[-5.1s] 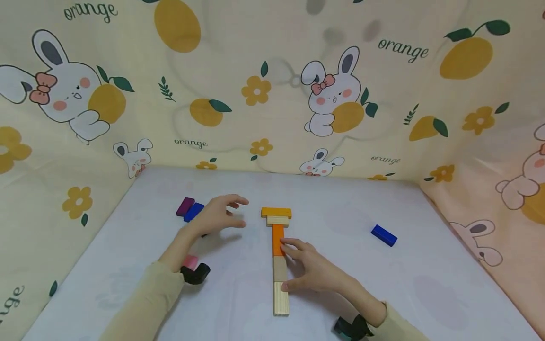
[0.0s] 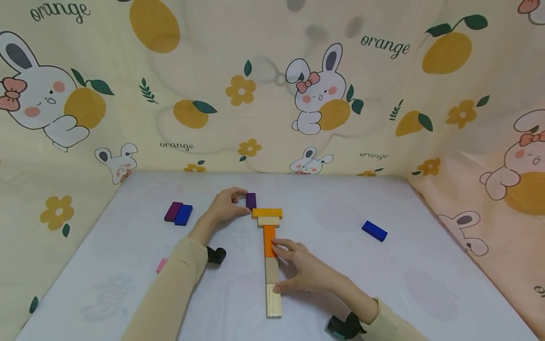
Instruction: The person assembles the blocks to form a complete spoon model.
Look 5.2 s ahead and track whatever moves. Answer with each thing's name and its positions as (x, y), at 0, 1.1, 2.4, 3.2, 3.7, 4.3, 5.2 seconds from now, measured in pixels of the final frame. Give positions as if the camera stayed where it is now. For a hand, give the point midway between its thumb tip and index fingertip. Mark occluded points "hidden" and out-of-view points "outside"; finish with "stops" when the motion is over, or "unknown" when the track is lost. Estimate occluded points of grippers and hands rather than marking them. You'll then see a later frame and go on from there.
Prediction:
left hand: (254, 201) (260, 210) (277, 251) unknown
right hand: (276, 266) (276, 266) (277, 266) (277, 265) (303, 239) (362, 223) (381, 229)

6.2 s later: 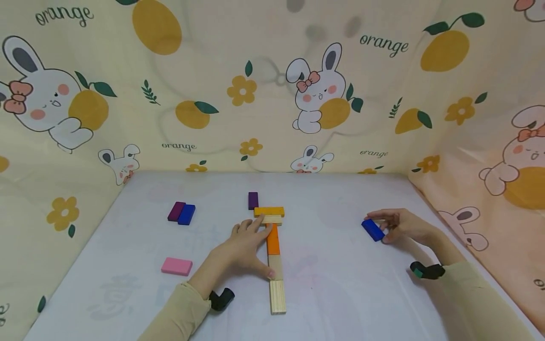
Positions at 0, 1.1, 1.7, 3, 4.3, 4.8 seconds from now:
blue block: (373, 229) (306, 204) (291, 202) (280, 199) stops
right hand: (380, 227) (313, 204) (299, 200) (288, 195) (292, 218) (284, 246)

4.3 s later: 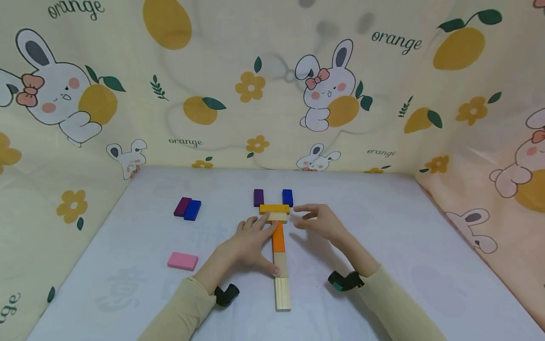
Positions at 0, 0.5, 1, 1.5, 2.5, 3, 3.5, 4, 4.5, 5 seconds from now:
pink block: (182, 260) (182, 260) (182, 260) (182, 260) (182, 260) (183, 261) (183, 261) (183, 260) (188, 248) (229, 226)
right hand: (298, 216) (290, 245) (285, 252) stops

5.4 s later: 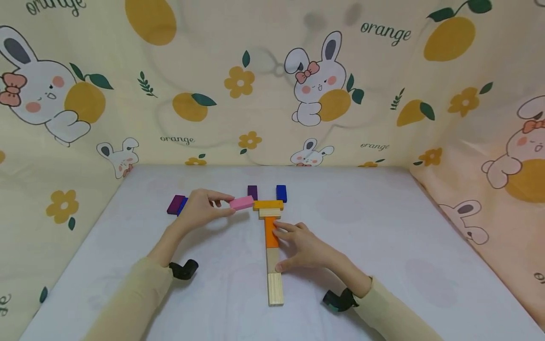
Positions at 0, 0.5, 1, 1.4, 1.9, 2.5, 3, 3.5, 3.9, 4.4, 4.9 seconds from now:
pink block: (242, 203) (258, 195) (265, 195) stops
left hand: (240, 207) (258, 196) (263, 195) (264, 194) (266, 193) (266, 193) (263, 192) (214, 200) (179, 205) stops

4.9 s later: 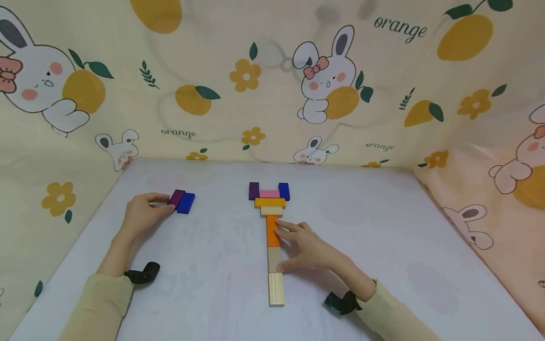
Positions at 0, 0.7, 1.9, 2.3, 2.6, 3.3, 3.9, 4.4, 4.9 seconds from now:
plum magenta block: (176, 199) (176, 197) (171, 196) (171, 197) (171, 197) (172, 190) (219, 184) (253, 184) (263, 185)
left hand: (176, 202) (176, 201) (172, 200) (171, 201) (171, 201) (172, 194) (219, 187) (254, 186) (265, 184)

